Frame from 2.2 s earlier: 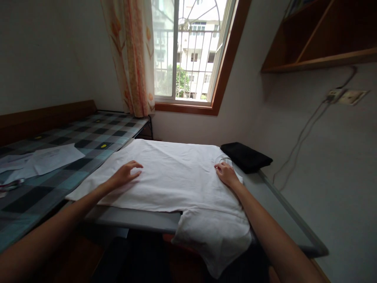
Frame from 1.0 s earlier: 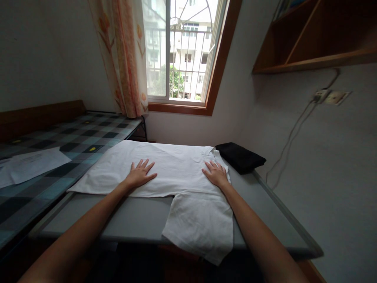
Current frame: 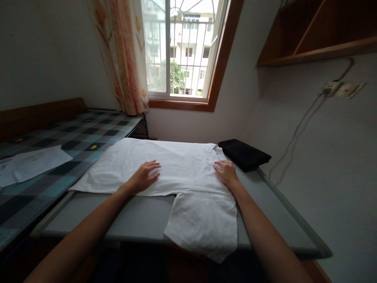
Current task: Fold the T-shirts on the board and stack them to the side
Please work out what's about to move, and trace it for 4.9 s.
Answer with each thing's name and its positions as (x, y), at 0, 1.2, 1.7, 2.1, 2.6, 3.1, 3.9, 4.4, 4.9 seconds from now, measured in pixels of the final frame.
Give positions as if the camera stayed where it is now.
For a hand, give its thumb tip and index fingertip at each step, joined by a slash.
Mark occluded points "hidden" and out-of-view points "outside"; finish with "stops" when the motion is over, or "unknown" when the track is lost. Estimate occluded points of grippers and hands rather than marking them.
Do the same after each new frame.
left hand: (159, 174)/(162, 167) (181, 211)/(189, 204) (183, 173)/(180, 166) (183, 180)/(183, 172) (180, 182)/(180, 165) (175, 174)/(176, 164) (182, 180)/(187, 169) (185, 185)/(188, 185) (184, 186)/(189, 176)
right hand: (215, 166)/(214, 164) (214, 169)/(213, 165) (215, 166)/(214, 165) (209, 171)/(215, 176) (211, 166)/(211, 164) (210, 167)/(208, 159) (211, 169)/(208, 166) (214, 166)/(212, 162) (194, 176)/(195, 166)

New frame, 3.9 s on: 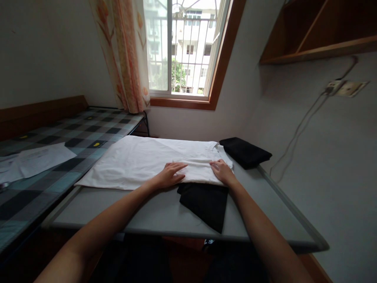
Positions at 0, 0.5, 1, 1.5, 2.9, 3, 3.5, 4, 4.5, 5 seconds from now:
unfolded black T-shirt: (204, 200) (204, 200) (204, 200) (204, 201) (208, 213) stops
left hand: (184, 176)/(189, 166) (187, 181)/(190, 181) (186, 182)/(191, 172) (174, 170)/(175, 162) (166, 199)/(167, 190) (162, 202)/(165, 193) (145, 198)/(147, 197) (95, 188)/(95, 188) (85, 179)/(81, 180) (80, 174)/(75, 176)
right hand: (212, 166)/(209, 164) (215, 163)/(214, 159) (195, 173)/(197, 163) unknown

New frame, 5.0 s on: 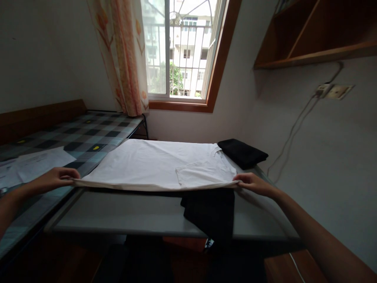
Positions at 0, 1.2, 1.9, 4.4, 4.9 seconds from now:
white T-shirt: (165, 165) (169, 156) (170, 161) stops
unfolded black T-shirt: (205, 204) (205, 204) (179, 200) (175, 200) (175, 200)
left hand: (83, 177)/(77, 180) (152, 173)/(155, 168) (152, 192)/(158, 177) unknown
right hand: (236, 184)/(233, 184) (198, 168)/(196, 160) (201, 185)/(199, 173) (225, 164)/(226, 163) (225, 164)/(226, 164)

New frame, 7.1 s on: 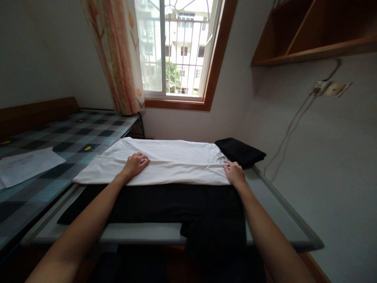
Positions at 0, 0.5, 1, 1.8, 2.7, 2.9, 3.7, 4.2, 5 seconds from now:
unfolded black T-shirt: (168, 204) (168, 204) (168, 204) (168, 204) (168, 204) (168, 204) (170, 207) (167, 218) (165, 222)
left hand: (149, 161)/(148, 161) (151, 163)/(149, 163) (151, 162)/(149, 162) (173, 187)/(172, 182) (166, 175)/(168, 164) (167, 175)/(169, 164) (161, 168)/(159, 159) (159, 176)/(157, 165) (113, 167)/(112, 166)
right hand: (224, 166)/(224, 162) (225, 169)/(224, 169) (224, 162)/(223, 163) (209, 167)/(209, 168) (213, 166)/(212, 164) (212, 167)/(212, 163) (204, 172)/(205, 164) (206, 179)/(207, 170) (206, 180)/(206, 171)

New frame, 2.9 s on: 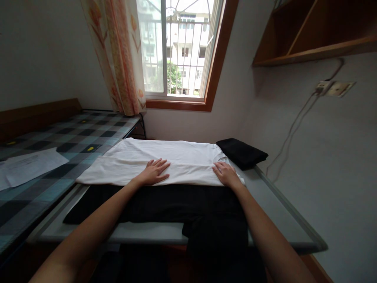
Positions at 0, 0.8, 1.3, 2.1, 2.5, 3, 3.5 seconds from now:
unfolded black T-shirt: (170, 205) (173, 207) (169, 217) (166, 223) stops
left hand: (169, 175)/(170, 164) (163, 168)/(161, 160) (161, 176)/(159, 165) (115, 167)/(115, 167) (107, 169)/(98, 170) (117, 160)/(117, 156) (160, 159)/(160, 156)
right hand: (214, 167)/(213, 164) (206, 172)/(207, 164) (208, 179)/(208, 170) (208, 181)/(208, 171) (208, 181)/(208, 171) (208, 178)/(208, 172) (196, 160)/(196, 160)

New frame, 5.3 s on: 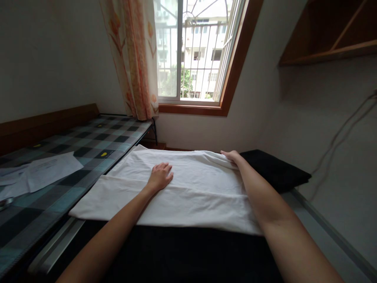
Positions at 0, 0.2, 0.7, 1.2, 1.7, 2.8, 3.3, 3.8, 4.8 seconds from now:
left hand: (172, 173)/(173, 167) (172, 173)/(173, 167) (172, 173)/(173, 167) (172, 173)/(173, 167) (171, 173)/(172, 168) (198, 158)/(198, 155) (197, 158)/(195, 147) (194, 160)/(196, 152) (195, 161)/(196, 154)
right hand: (220, 153)/(226, 157) (222, 152)/(224, 152) (218, 161)/(216, 160) (206, 179)/(206, 173) (223, 162)/(230, 160) (234, 161)/(231, 158) (230, 162)/(229, 153) (232, 163)/(229, 159) (230, 173)/(227, 170)

